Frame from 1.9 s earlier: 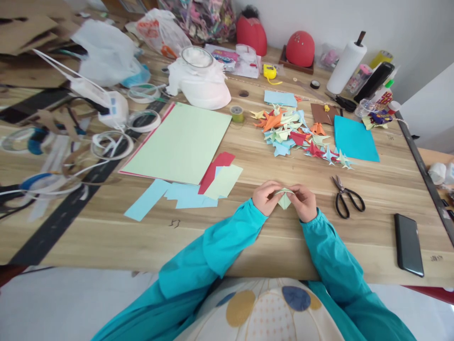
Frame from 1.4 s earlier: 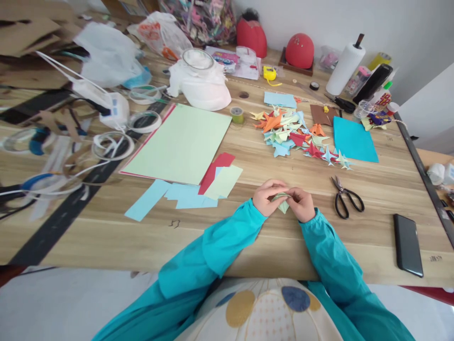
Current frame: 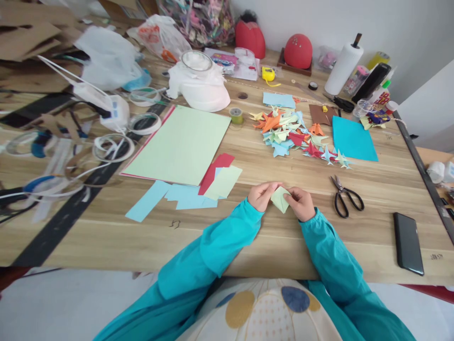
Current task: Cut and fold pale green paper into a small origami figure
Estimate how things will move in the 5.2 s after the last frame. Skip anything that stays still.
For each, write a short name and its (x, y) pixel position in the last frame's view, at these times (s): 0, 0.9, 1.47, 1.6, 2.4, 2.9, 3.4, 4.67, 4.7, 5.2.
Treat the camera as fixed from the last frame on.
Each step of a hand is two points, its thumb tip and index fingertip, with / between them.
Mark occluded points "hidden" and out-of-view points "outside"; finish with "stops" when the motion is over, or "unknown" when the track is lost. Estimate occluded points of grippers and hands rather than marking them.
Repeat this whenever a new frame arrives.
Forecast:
left hand: (277, 185)/(282, 184) (285, 191)/(288, 188) (287, 194)/(287, 191) (287, 195)/(286, 191) (286, 193)/(287, 190) (285, 198)/(287, 195) (290, 204)/(291, 200) (288, 203)/(292, 202) (288, 203)/(292, 203) (287, 201)/(285, 206)

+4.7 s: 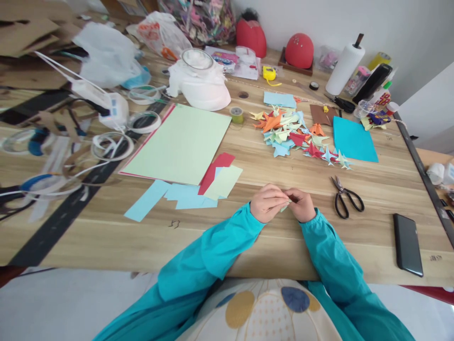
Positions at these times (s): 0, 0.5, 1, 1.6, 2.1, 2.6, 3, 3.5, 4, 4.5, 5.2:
pale green folded origami paper: (284, 206) (282, 207) (282, 207) (282, 206) (285, 200) (282, 206) (280, 207) (283, 194) stops
left hand: (288, 204)/(292, 203) (287, 201)/(285, 207) (289, 202)/(292, 202) (286, 199)/(285, 201) (283, 196)/(285, 192) (285, 197)/(287, 196) (281, 196)/(287, 196) (281, 190)/(282, 189) (280, 190)/(280, 188) (281, 192)/(282, 190) (283, 193)/(283, 190)
right hand: (281, 200)/(281, 199) (278, 201)/(279, 201) (281, 201)/(280, 199) (280, 200)/(280, 198) (284, 197)/(285, 195) (279, 201)/(281, 202) (278, 202)/(280, 202) (291, 191)/(284, 192) (290, 192)/(284, 194) (286, 195)/(283, 195) (286, 196)/(283, 196)

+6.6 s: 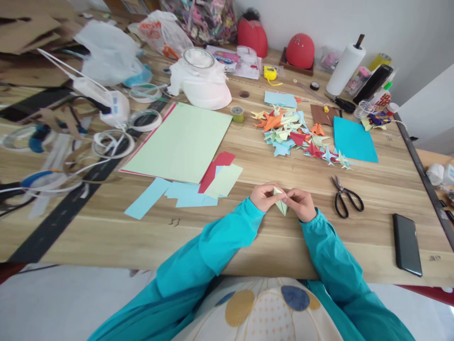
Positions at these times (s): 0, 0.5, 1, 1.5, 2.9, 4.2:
left hand: (286, 195)/(285, 195) (283, 197)/(285, 195) (282, 194)/(286, 195) (282, 192)/(284, 194) (277, 183)/(277, 196) (283, 190)/(280, 194)

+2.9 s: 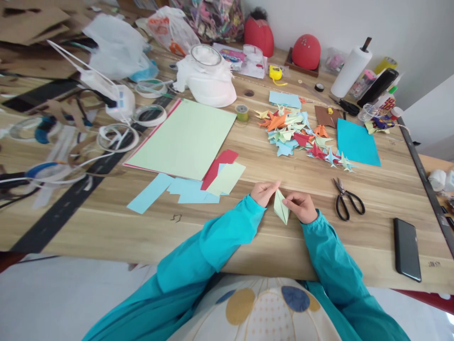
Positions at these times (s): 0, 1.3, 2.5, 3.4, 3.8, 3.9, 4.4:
pale green folded origami paper: (281, 206) (280, 196) (284, 189) (288, 187) stops
left hand: (280, 183)/(279, 196) (285, 190)/(282, 194) (284, 187)/(280, 185) (288, 186)/(287, 178) (287, 195)/(290, 181) (286, 194)/(290, 181) (288, 189)/(289, 186)
right hand: (283, 202)/(286, 208) (279, 207)/(286, 201) (281, 204)/(288, 193) (292, 193)/(292, 183) (290, 193)/(289, 184) (290, 193)/(289, 185) (294, 190)/(291, 188)

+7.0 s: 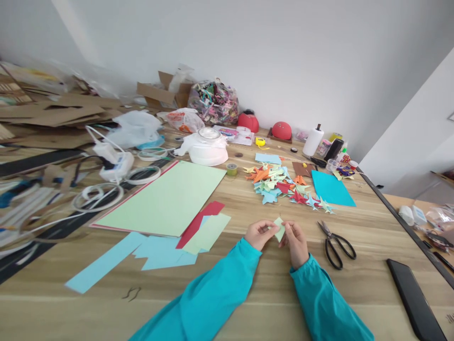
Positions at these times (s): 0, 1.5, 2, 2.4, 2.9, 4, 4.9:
pale green folded origami paper: (279, 228) (279, 232) (276, 229) (278, 230) (279, 232) (278, 239) (275, 243)
right hand: (287, 224)/(282, 226) (284, 227)/(281, 229) (278, 233)/(280, 223) (280, 233)/(282, 222) (282, 232)/(284, 229) (279, 232)/(279, 229) (275, 237)/(273, 237)

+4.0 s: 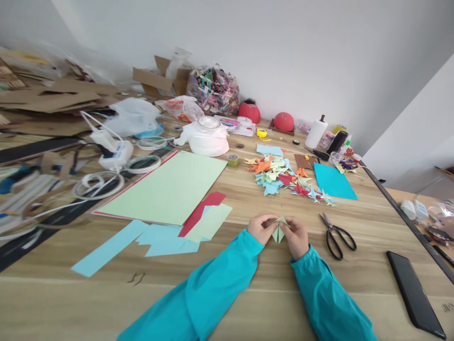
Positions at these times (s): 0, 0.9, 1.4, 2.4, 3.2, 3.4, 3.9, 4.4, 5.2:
right hand: (280, 223)/(280, 220) (276, 228)/(275, 228) (279, 224)/(279, 224) (284, 221)/(285, 218) (284, 221)/(284, 220) (283, 222)/(284, 220) (284, 222)/(285, 219) (282, 224)/(284, 218) (279, 226)/(281, 222)

